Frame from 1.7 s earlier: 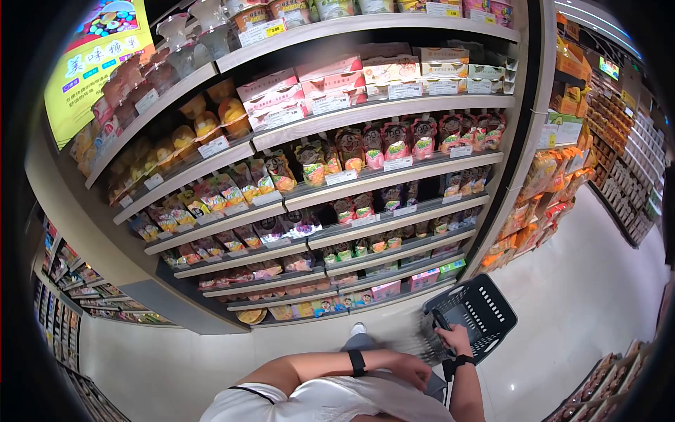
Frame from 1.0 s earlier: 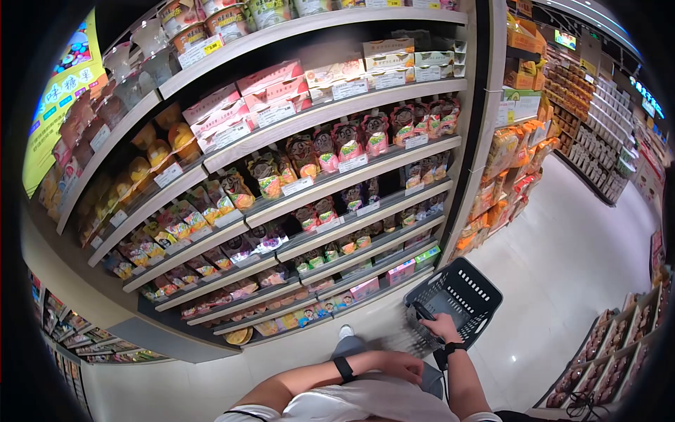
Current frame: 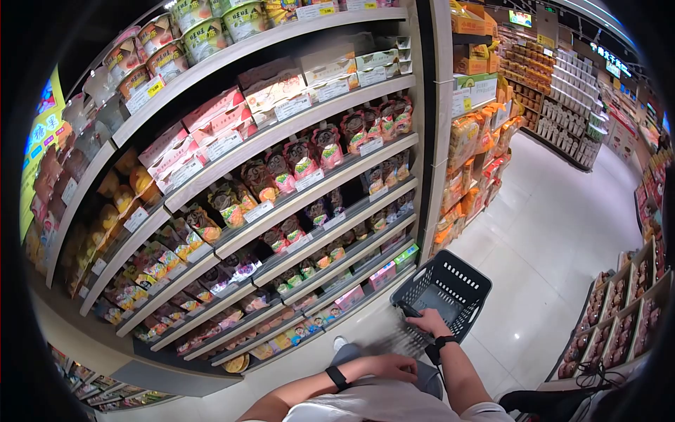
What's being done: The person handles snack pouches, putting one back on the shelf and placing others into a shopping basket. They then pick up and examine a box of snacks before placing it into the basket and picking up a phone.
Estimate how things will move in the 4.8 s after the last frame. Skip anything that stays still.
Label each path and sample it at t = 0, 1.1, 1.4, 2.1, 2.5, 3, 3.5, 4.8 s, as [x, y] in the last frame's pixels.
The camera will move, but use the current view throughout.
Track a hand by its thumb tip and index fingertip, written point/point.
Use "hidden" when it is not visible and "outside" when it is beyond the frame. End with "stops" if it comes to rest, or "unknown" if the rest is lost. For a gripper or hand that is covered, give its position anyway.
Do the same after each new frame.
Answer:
black plastic shopping basket: [443, 293] [447, 288] [449, 288] [456, 287] stops
green and white snack box: [403, 43] [403, 43] [403, 43] [403, 43] [403, 43] [396, 39] [404, 39] [378, 44]
left hand: [414, 380]/[414, 376] [399, 334]/[399, 333] [390, 315]/[392, 314] [234, 162]/[232, 158] [227, 152]/[225, 149] [227, 151]/[227, 152] [226, 169]/[225, 170] [250, 213]/[249, 216]
right hand: [409, 319]/[418, 323] [409, 310]/[416, 316] [410, 309]/[417, 316] [430, 251]/[439, 251] [403, 64]/[410, 50] [391, 45]/[403, 38] [401, 47]/[417, 33] [368, 47]/[390, 47]

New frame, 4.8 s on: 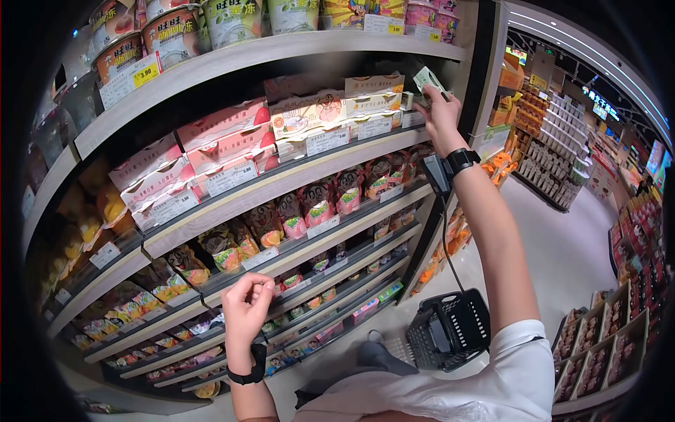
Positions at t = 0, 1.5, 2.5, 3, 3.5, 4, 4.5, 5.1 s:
green and white snack box: [430, 83] [355, 257] [354, 253] [358, 255] [353, 259] [358, 260] [354, 263] [353, 265]
left hand: [269, 283]/[269, 286] [313, 273]/[312, 243] [309, 267]/[322, 262] [312, 268]/[325, 263] [305, 272]/[321, 263] [312, 276]/[324, 265] [305, 279]/[318, 263] [302, 279]/[317, 261]
right hand: [426, 86]/[442, 90] [395, 251]/[384, 235] [403, 250]/[383, 259] [406, 250]/[385, 260] [404, 253]/[382, 263] [410, 253]/[388, 266] [407, 256]/[384, 266] [407, 257]/[382, 266]

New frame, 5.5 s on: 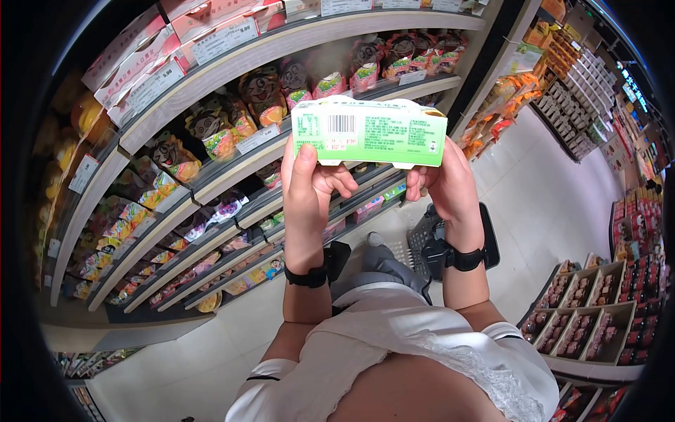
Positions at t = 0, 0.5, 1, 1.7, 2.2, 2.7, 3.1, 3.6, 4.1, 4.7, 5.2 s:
green and white snack box: [369, 133] [366, 133] [357, 134] [364, 139] [388, 141] [394, 140] [385, 135] [336, 127] [381, 151] [368, 160] [394, 210]
left hand: [303, 144]/[324, 129] [298, 144]/[321, 129] [288, 148]/[308, 126] [297, 154]/[318, 136] [325, 147]/[344, 134] [337, 143]/[353, 134] [339, 138]/[345, 124] [303, 136]/[310, 123] [337, 138]/[340, 128] [313, 145]/[338, 148] [374, 182]/[387, 202]

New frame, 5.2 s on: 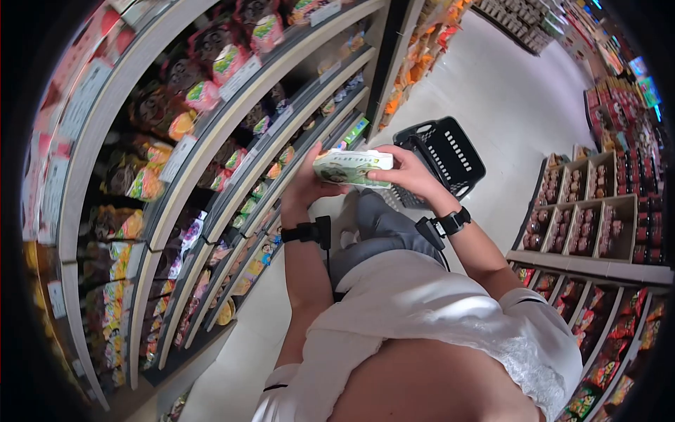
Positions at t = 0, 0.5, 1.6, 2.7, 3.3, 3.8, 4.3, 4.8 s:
green and white snack box: [352, 168] [449, 158] [421, 179] hidden hidden hidden hidden hidden
black smartphone: hidden hidden hidden hidden hidden hidden [470, 165] [468, 140]
left hand: [319, 144]/[343, 160] [357, 230]/[353, 235] [372, 231]/[362, 236] [125, 64]/[123, 56] unknown
right hand: [373, 172]/[371, 152] [451, 159]/[454, 166] [423, 201]/[424, 200] [432, 245]/[427, 242] [429, 252]/[424, 246] [429, 251]/[421, 242] [495, 176]/[483, 155] [477, 150]/[479, 141]

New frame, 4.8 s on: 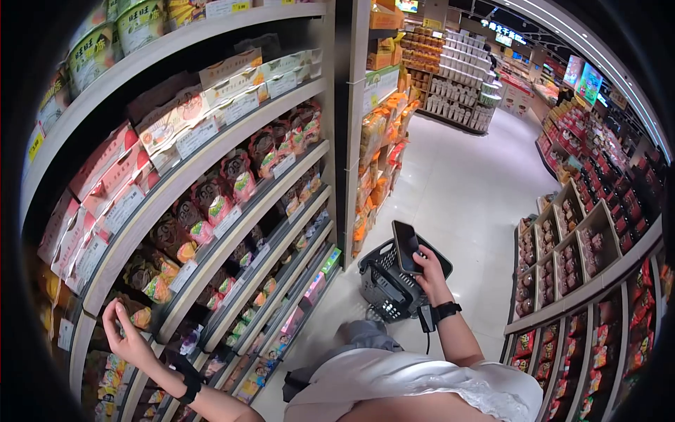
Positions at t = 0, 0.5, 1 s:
black smartphone: [407, 247] [402, 213] [396, 229]
left hand: [119, 306]/[118, 301] [118, 323]/[115, 317] [123, 329]/[120, 324]
right hand: [415, 253]/[418, 245] [408, 225]/[417, 209] [417, 228]/[391, 221]

